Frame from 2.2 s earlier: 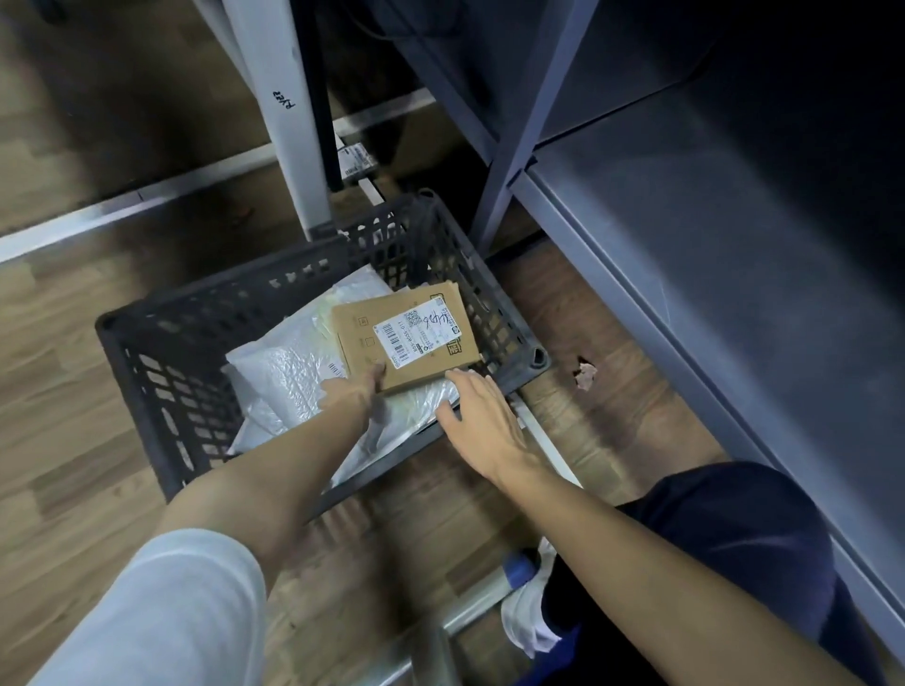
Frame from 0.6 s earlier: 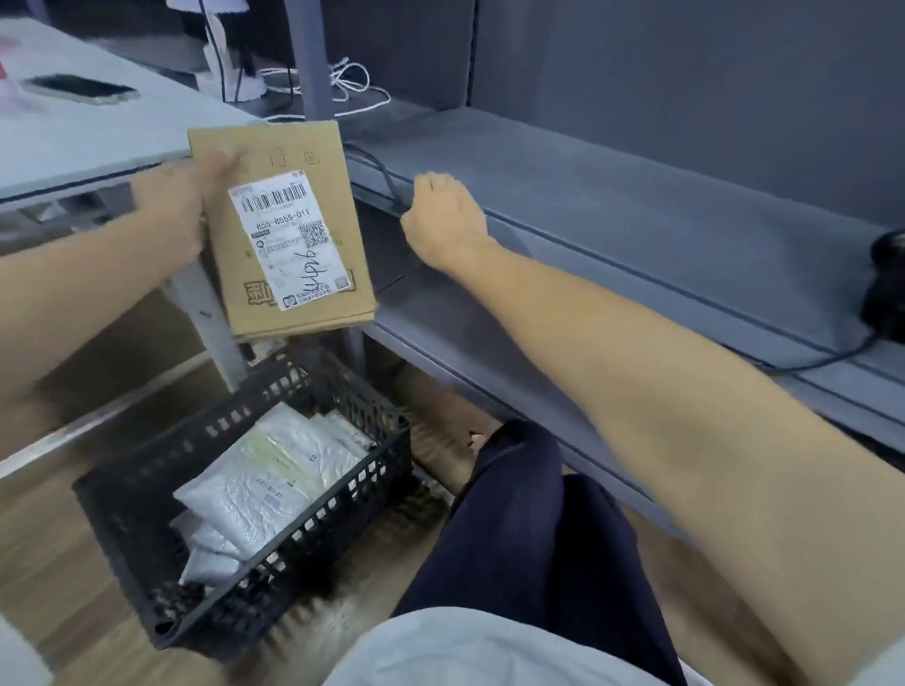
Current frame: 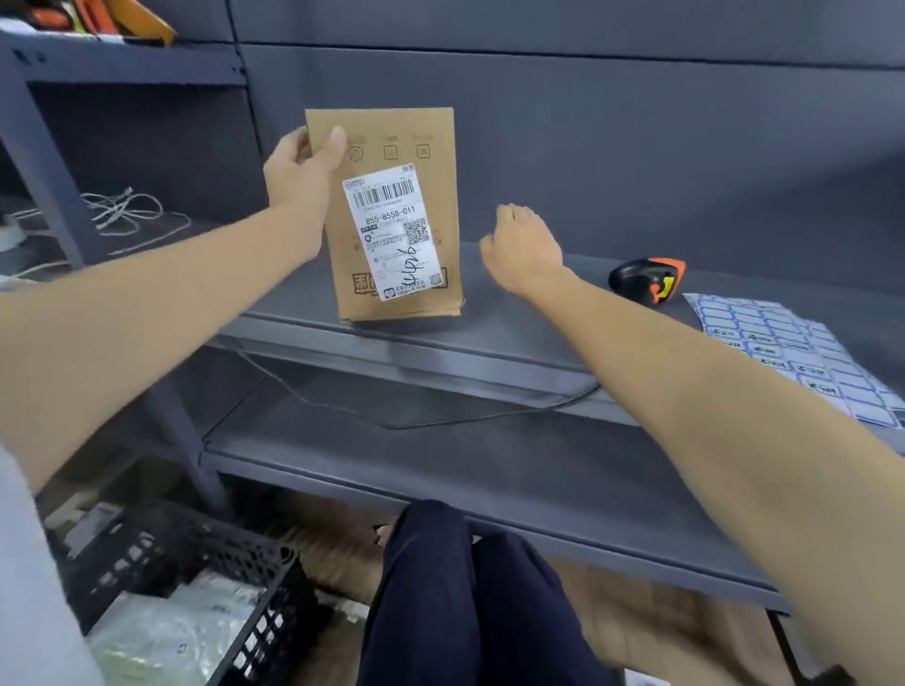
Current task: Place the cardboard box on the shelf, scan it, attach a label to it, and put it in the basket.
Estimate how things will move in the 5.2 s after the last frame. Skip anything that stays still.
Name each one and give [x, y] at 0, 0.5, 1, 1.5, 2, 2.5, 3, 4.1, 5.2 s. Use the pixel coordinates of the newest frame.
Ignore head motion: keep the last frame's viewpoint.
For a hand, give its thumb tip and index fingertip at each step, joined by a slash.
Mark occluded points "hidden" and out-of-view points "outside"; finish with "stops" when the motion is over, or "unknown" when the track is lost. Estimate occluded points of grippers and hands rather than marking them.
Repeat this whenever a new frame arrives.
brown cardboard box: [387, 212] [517, 215] [527, 207] [542, 181] [602, 183] [595, 176] [596, 178] [586, 225] [573, 276]
black and orange barcode scanner: [646, 281] [646, 281] [646, 281] [639, 296] [677, 270] [598, 266] [621, 249] [671, 262] [739, 207]
left hand: [344, 136]/[332, 135] [465, 153]/[455, 150] [467, 192]/[449, 182] [469, 199]/[448, 187] [524, 201]/[505, 188] [531, 200]/[520, 185] [532, 200]/[518, 186] [516, 214]/[511, 227] [496, 255]/[493, 258]
right hand: [498, 233]/[502, 227] [576, 187]/[561, 208] [569, 173]/[558, 197] [617, 298]/[666, 288] [658, 256]/[672, 262] [573, 273]/[578, 267] [584, 268]/[588, 274] [623, 286]/[659, 293] [790, 356]/[837, 359]

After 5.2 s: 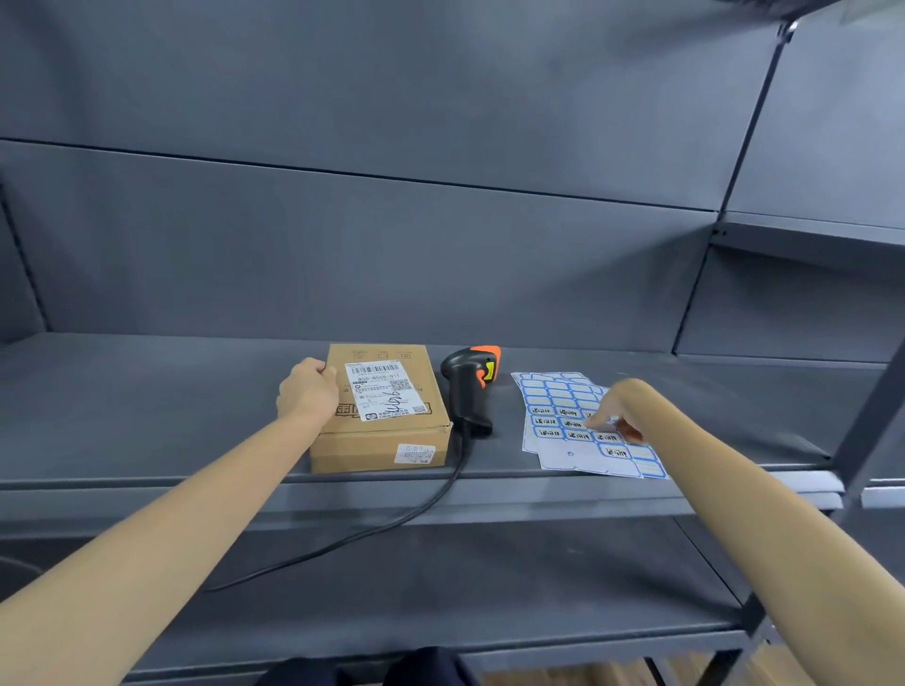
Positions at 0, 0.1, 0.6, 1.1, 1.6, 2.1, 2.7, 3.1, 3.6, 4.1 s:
brown cardboard box: [382, 403] [380, 404] [368, 416] stops
sheet of blue-bordered labels: [573, 421] [571, 422] [548, 338] [383, 351] [352, 332] [349, 340] [306, 338] [272, 344] [267, 339] [392, 311]
small blue-bordered label sticker: [614, 450] [613, 451] [584, 361] [424, 370] [409, 339] [409, 347] [421, 338] [394, 387] [388, 404] [395, 400]
small blue-bordered label sticker: [607, 437] [606, 436] [574, 338] [417, 349] [394, 322] [389, 328] [337, 314] [305, 318] [298, 315] [431, 312]
left hand: [324, 364]/[324, 366] [325, 364]/[325, 368] [319, 347]/[313, 322] [379, 345]/[364, 314] [359, 323]/[341, 305] [352, 330]/[333, 310] [298, 325]/[269, 306] [263, 328]/[229, 312] [258, 325]/[223, 307] [386, 301]/[358, 267]
right hand: [590, 425]/[619, 425] [599, 433]/[625, 424] [552, 328]/[540, 315] [402, 325]/[397, 322] [395, 346]/[407, 325] [409, 340]/[409, 341] [434, 333]/[430, 341] [403, 385]/[404, 389] [380, 412]/[380, 407] [424, 284]/[416, 284]

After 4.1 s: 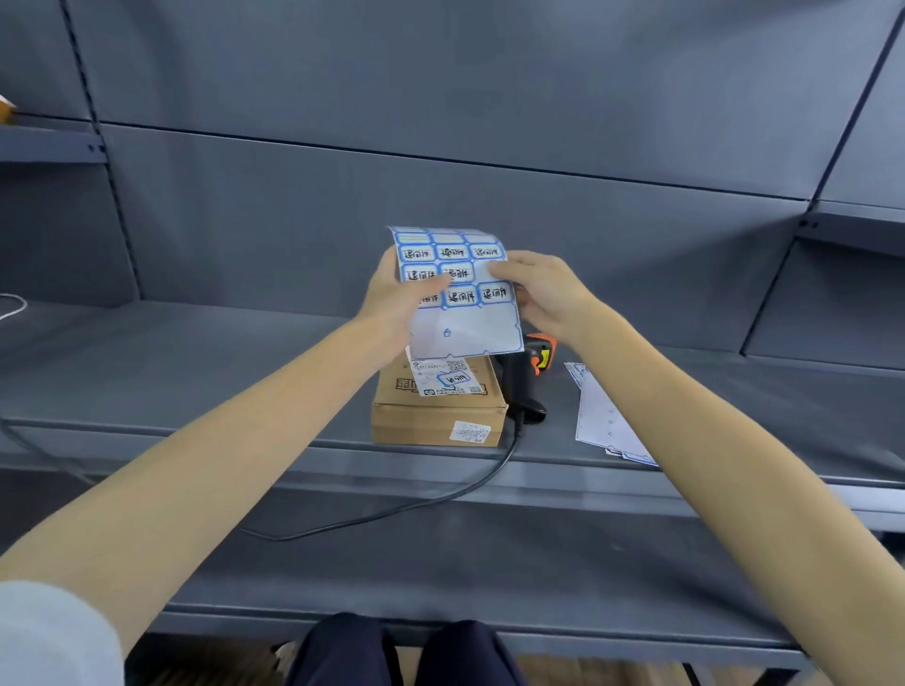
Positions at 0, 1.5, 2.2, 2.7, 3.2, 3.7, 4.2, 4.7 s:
brown cardboard box: [440, 393] [531, 329] outside outside outside outside outside outside
sheet of blue-bordered labels: [457, 291] [626, 414] stops
small blue-bordered label sticker: [454, 379] [538, 333] outside outside outside hidden hidden hidden
small blue-bordered label sticker: [495, 294] [659, 419] stops
left hand: [451, 281]/[426, 247] [481, 302]/[481, 304] [855, 432]/[846, 430] outside outside outside outside outside
right hand: [489, 266]/[480, 266] [610, 293]/[608, 308] unknown

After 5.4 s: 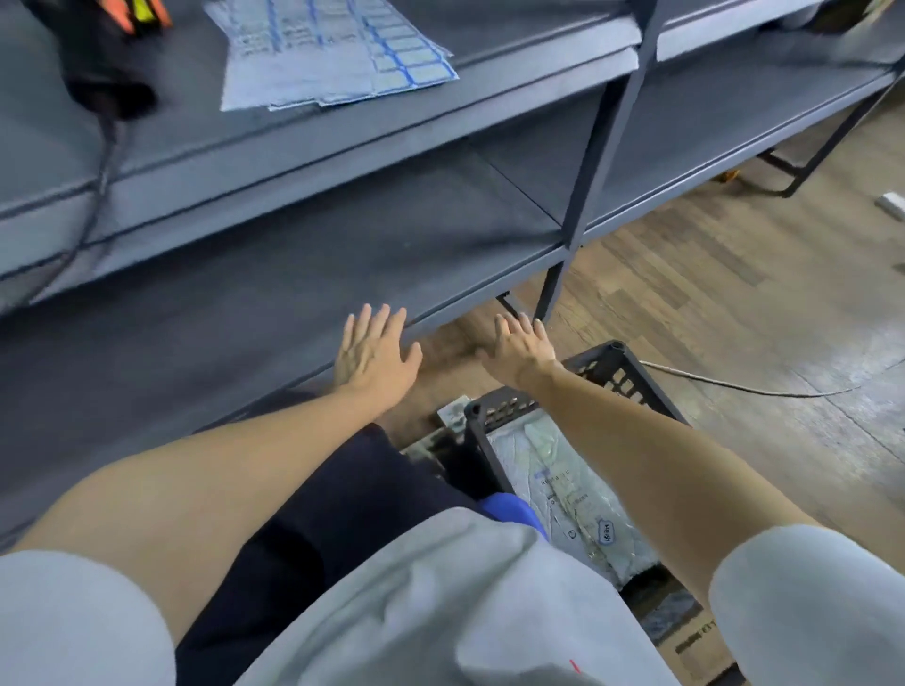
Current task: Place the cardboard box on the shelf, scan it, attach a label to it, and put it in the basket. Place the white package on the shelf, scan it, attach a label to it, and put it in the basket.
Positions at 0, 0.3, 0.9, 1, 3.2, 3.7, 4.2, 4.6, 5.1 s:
left hand: [414, 338]/[399, 302] [232, 349]/[203, 318] outside outside outside unknown
right hand: [476, 346]/[498, 314] [297, 337]/[313, 288] outside outside outside outside outside unknown

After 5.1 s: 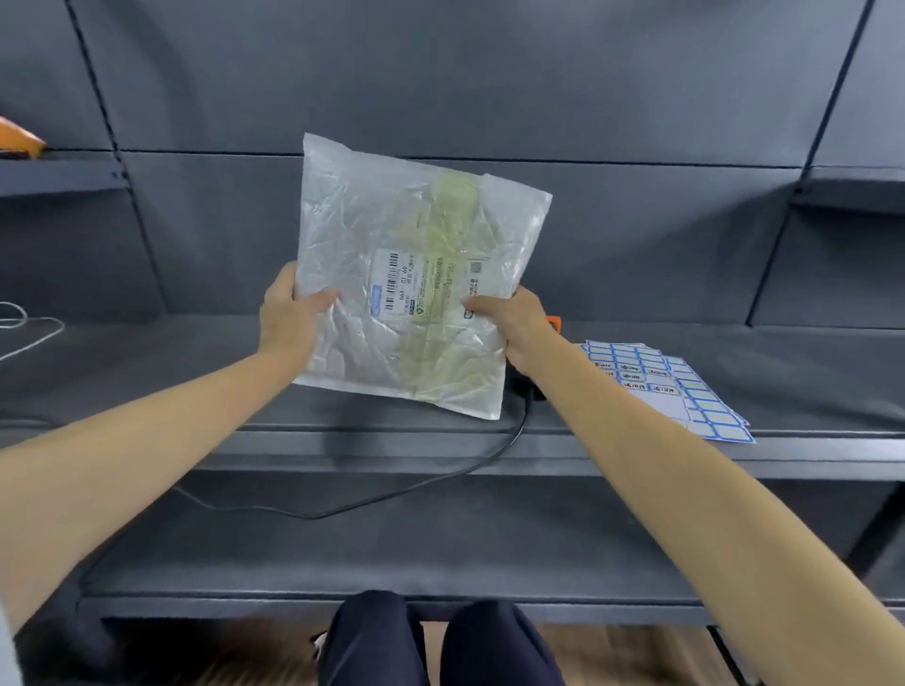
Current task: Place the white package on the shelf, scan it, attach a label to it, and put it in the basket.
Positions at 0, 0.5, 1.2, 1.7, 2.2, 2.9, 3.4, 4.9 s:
white plastic package with yellow tape: [413, 277] [404, 254] [342, 296] [370, 309] [451, 319] [451, 318] [402, 363] [411, 368]
black and orange barcode scanner: [549, 332] [549, 332] [527, 355] [536, 343] [511, 340] [510, 351] [549, 329] [535, 319]
left hand: [332, 286]/[326, 265] [363, 306]/[383, 327] [272, 305]/[269, 299] [299, 309]/[297, 302] [383, 320]/[369, 312] [385, 322]/[371, 312] [338, 351]/[329, 358] [325, 362]/[335, 358]
right hand: [460, 306]/[466, 292] [434, 302]/[442, 281] [521, 319]/[526, 343] [511, 342]/[533, 343] [490, 357]/[498, 360] [489, 370]/[490, 367] [529, 334]/[540, 340] [638, 361]/[672, 370]

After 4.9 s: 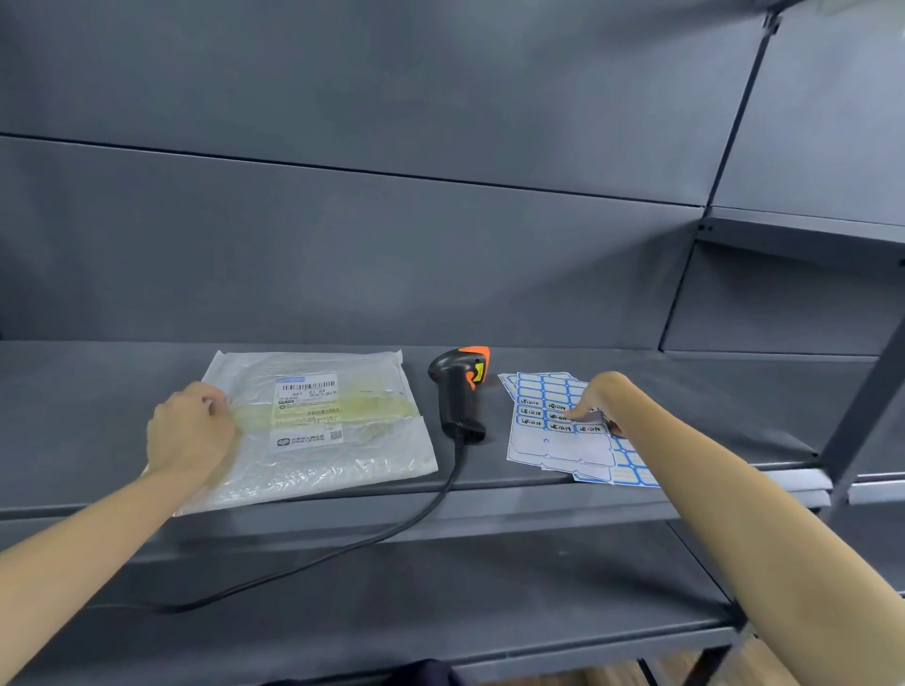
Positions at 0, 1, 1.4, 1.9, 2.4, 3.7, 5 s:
white plastic package with yellow tape: [311, 421] [238, 462] [238, 462] [238, 462] [238, 462] [238, 462] [296, 433]
sheet of blue-bordered labels: [557, 423] [350, 378] [329, 390] [326, 385] [313, 382] [207, 371] [559, 420]
small blue-bordered label sticker: [590, 429] [386, 373] [364, 377] [366, 380] [362, 383] [353, 414] [367, 410]
left hand: [206, 408]/[221, 401] [360, 382]/[366, 344] [339, 397]/[334, 353] [337, 388]/[328, 350] [317, 375]/[308, 340] [192, 358]/[175, 327] [250, 417]/[188, 417]
right hand: [565, 397]/[597, 405] [372, 339]/[381, 335] [378, 379]/[368, 350] [369, 381]/[363, 360] [377, 381]/[372, 377] [403, 411]/[360, 417] [582, 404]/[599, 408]

